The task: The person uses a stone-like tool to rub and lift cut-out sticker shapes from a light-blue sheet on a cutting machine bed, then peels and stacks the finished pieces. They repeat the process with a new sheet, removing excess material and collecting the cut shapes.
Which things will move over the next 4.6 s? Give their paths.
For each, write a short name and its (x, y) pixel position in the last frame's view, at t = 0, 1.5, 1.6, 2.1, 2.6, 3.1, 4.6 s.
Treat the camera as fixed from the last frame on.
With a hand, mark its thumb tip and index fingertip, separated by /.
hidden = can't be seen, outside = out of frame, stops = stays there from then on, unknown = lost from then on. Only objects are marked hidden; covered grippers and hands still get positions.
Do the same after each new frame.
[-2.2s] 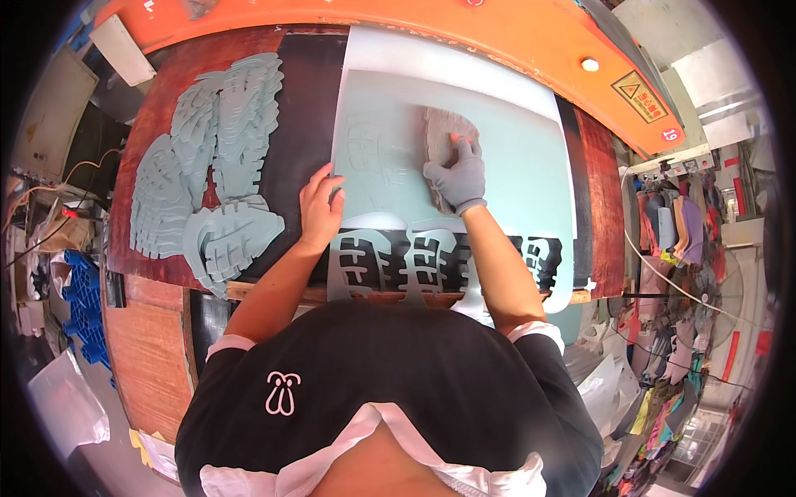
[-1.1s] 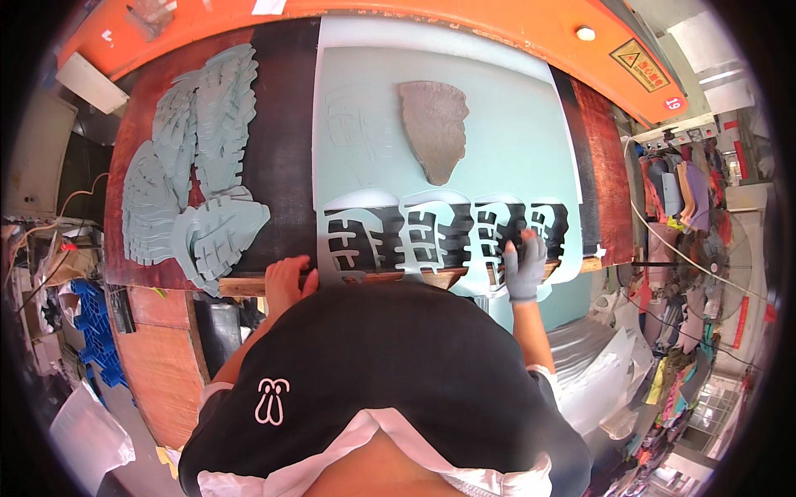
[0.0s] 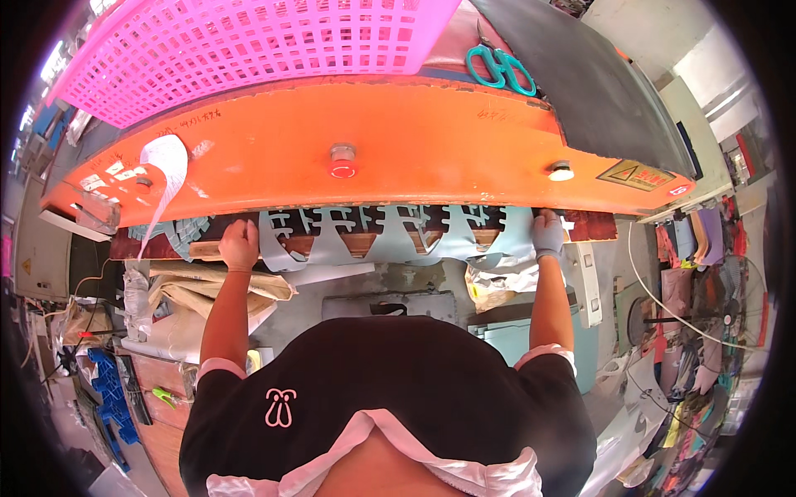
grey-brown stone-like cutting die: (372, 148) (372, 148) (372, 148) (374, 281) (446, 290) (443, 305) hidden
red sliding press table with cutting mat: (373, 226) (325, 356) (329, 368) (345, 359) (345, 359) (345, 359) (398, 394)
left hand: (251, 220)/(247, 233) (269, 408)/(265, 419) (272, 414)/(268, 416) (345, 375)/(339, 356) (346, 376)/(340, 357) (339, 383)/(333, 365) (260, 401)/(259, 401)
right hand: (541, 215)/(542, 212) (538, 360)/(552, 353) (488, 348)/(509, 332) (344, 348)/(370, 310) (415, 342)/(442, 309) (433, 346)/(461, 314) (523, 371)/(526, 366)

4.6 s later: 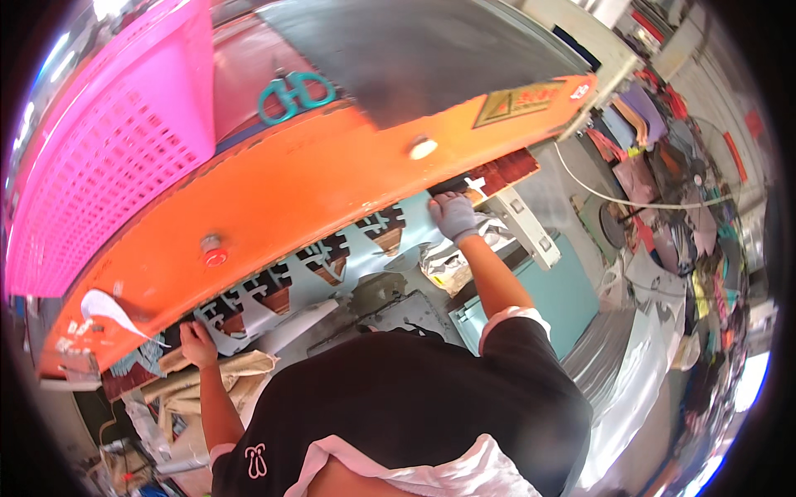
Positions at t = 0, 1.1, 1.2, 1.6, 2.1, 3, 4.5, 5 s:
grey-brown stone-like cutting die: hidden (347, 283) (347, 283) (372, 329) (392, 342) (441, 330) stops
red sliding press table with cutting mat: (305, 258) (319, 336) (328, 347) (354, 388) (354, 388) (354, 388) (376, 396) (363, 368)
left hand: (192, 323)/(193, 328) (260, 434)/(264, 443) (270, 447)/(274, 455) (294, 481)/(286, 480) (367, 412)/(357, 394) (337, 447)/(324, 433) (282, 475)/(285, 478) (272, 465)/(274, 463)
right hand: (432, 204)/(438, 206) (507, 300)/(507, 301) (513, 312)/(516, 307) (368, 364)/(380, 317) (384, 361)/(390, 311) (487, 328)/(502, 301) (507, 350)/(509, 342) (508, 347)/(506, 339)

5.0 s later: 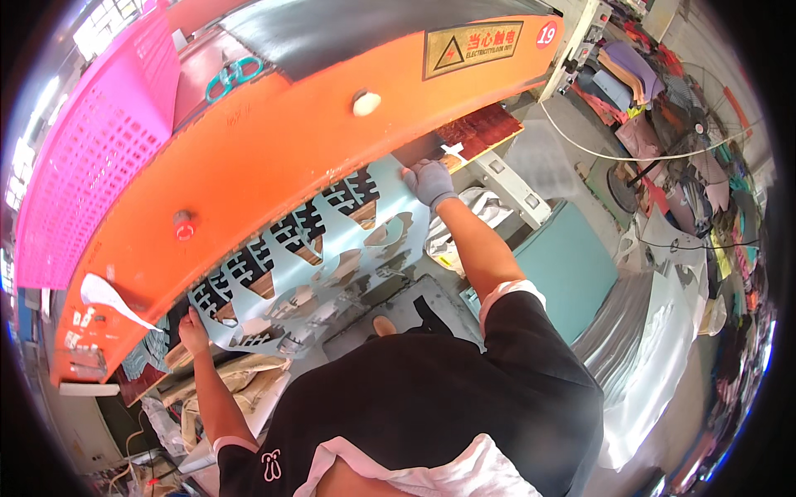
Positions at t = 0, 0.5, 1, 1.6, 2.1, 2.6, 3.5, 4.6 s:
grey-brown stone-like cutting die: (319, 134) (319, 134) (319, 127) (359, 110) (431, 123) stops
light-blue sheet with cut-outs: (305, 242) (305, 242) (305, 242) (305, 242) (295, 218) (292, 215) (241, 206) (240, 221)
red sliding press table with cutting mat: (292, 230) (278, 215) (265, 221) (273, 218) (264, 234) stops
left hand: (189, 307)/(197, 317) (195, 310)/(200, 326) (201, 315)/(200, 330) (198, 318)/(199, 333) (195, 316)/(197, 331) (187, 301)/(192, 310) (204, 282)/(210, 281) (213, 270)/(228, 266)
right hand: (404, 169)/(414, 177) (432, 176)/(439, 180) (328, 158)/(347, 126) (362, 111)/(376, 107) (428, 146)/(445, 122) (395, 180)/(404, 161) (234, 240)/(218, 219) (217, 126)/(225, 125)

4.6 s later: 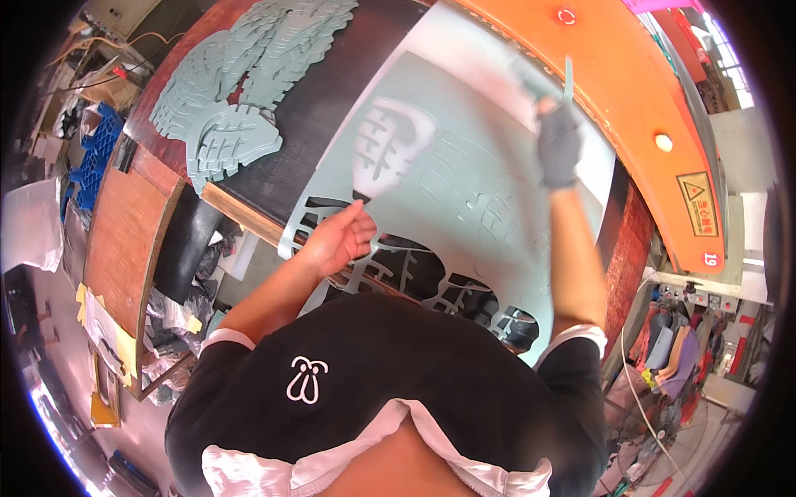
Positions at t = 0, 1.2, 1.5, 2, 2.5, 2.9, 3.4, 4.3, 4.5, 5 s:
light-blue sheet with cut-outs: (435, 211) (439, 222) (432, 215) (469, 234) (468, 231) (468, 225) (460, 222) (452, 229) (460, 224) (450, 227)
bunch of light-blue cut-out shapes: (550, 87) (468, 166) (576, 116) (516, 215) (513, 219) (515, 214) (558, 181) (555, 252) (551, 252) (555, 246)
left hand: (357, 201)/(374, 212) (393, 236)/(392, 216) (436, 216)/(443, 184) (464, 286)/(467, 279) (479, 262)/(487, 281) (487, 272)/(496, 270) (476, 251)/(491, 221) (493, 296)/(487, 300) (508, 306)/(512, 305) (499, 317)/(494, 314)
right hand: (535, 102)/(535, 103) (513, 141)/(498, 153) (615, 116)/(602, 105) (510, 252)/(509, 245) (490, 272)/(501, 252) (491, 264)/(501, 245) (598, 183)/(589, 189) (538, 292)/(546, 281) (528, 300)/(541, 285) (556, 280)/(558, 269)

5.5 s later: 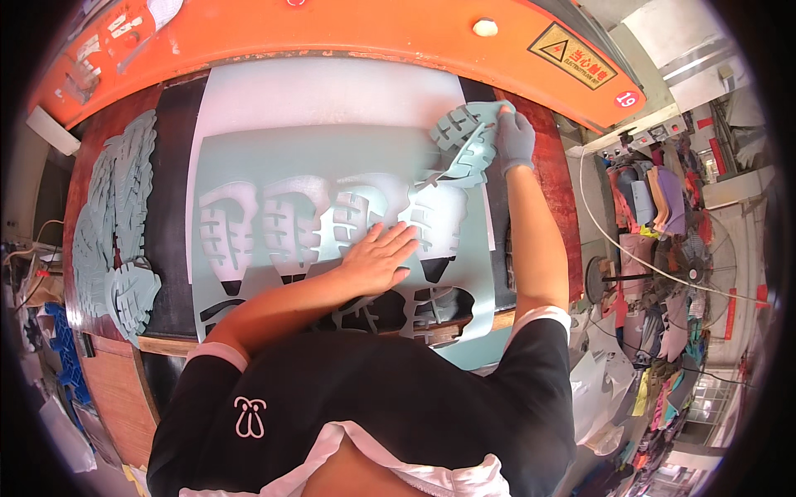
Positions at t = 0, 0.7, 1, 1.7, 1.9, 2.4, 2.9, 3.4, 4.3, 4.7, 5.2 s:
light-blue sheet with cut-outs: (342, 236) (302, 231) (302, 231) (302, 231) (302, 231) (302, 231) (302, 231) (337, 238) (399, 323) (412, 412) (347, 469)
bunch of light-blue cut-out shapes: (466, 140) (497, 149) (299, 291) (76, 271) (97, 269) (67, 223) hidden hidden hidden hidden hidden
left hand: (406, 273)/(414, 241) (406, 241)/(395, 198) (309, 292)/(295, 247) (238, 314)/(233, 301) (226, 309)/(220, 303) (228, 313)/(224, 312) (218, 318)/(214, 308) (203, 279)/(208, 272) (299, 234)/(304, 231) (455, 388)/(447, 382) outside/(444, 494)
right hand: (500, 108)/(492, 119) (560, 95)/(541, 96) (297, 247)/(314, 232) (64, 248)/(69, 240) (71, 234)/(79, 226) (86, 229)/(86, 218) (233, 194)/(236, 168) (484, 263)/(491, 269) (491, 434)/(486, 426) outside outside

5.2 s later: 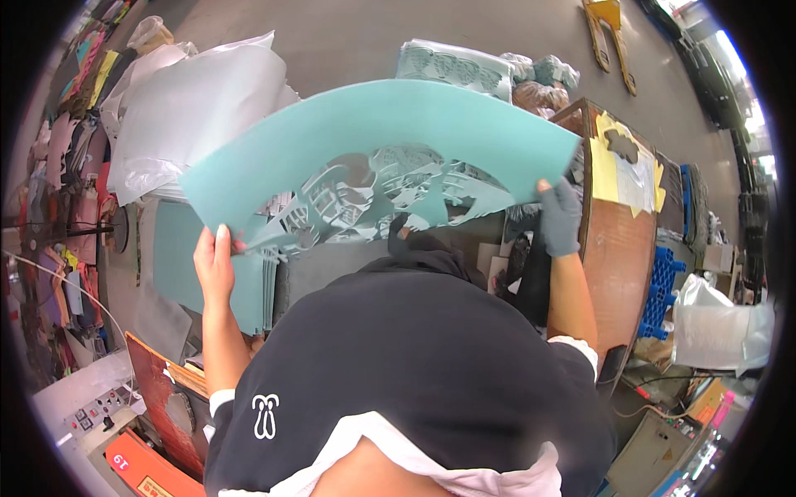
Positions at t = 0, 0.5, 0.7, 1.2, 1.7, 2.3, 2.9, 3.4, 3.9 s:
light-blue sheet with cut-outs: (379, 168) (454, 149) (461, 124) (430, 120) (430, 120) (430, 120) hidden hidden hidden
uncut light-blue sheet: (199, 267) (199, 267) (199, 267) (199, 267) (199, 267) (199, 267) (199, 267) (213, 260) (222, 258)
left hand: (222, 225)/(232, 226) (308, 102)/(316, 109) (351, 44)/(353, 53) (397, 111)/(390, 98) (302, 246)/(296, 245) (231, 275)/(236, 275) (213, 284)/(218, 283) (207, 259)/(215, 256) (204, 258)/(211, 258)
right hand: (541, 183)/(536, 176) (627, 185)/(622, 184) (614, 120)/(610, 120) (507, 153)/(513, 153) (458, 131)/(461, 130) (187, 138)/(195, 138) (166, 226)/(171, 223) (170, 216)/(175, 207) (168, 207)/(173, 197)

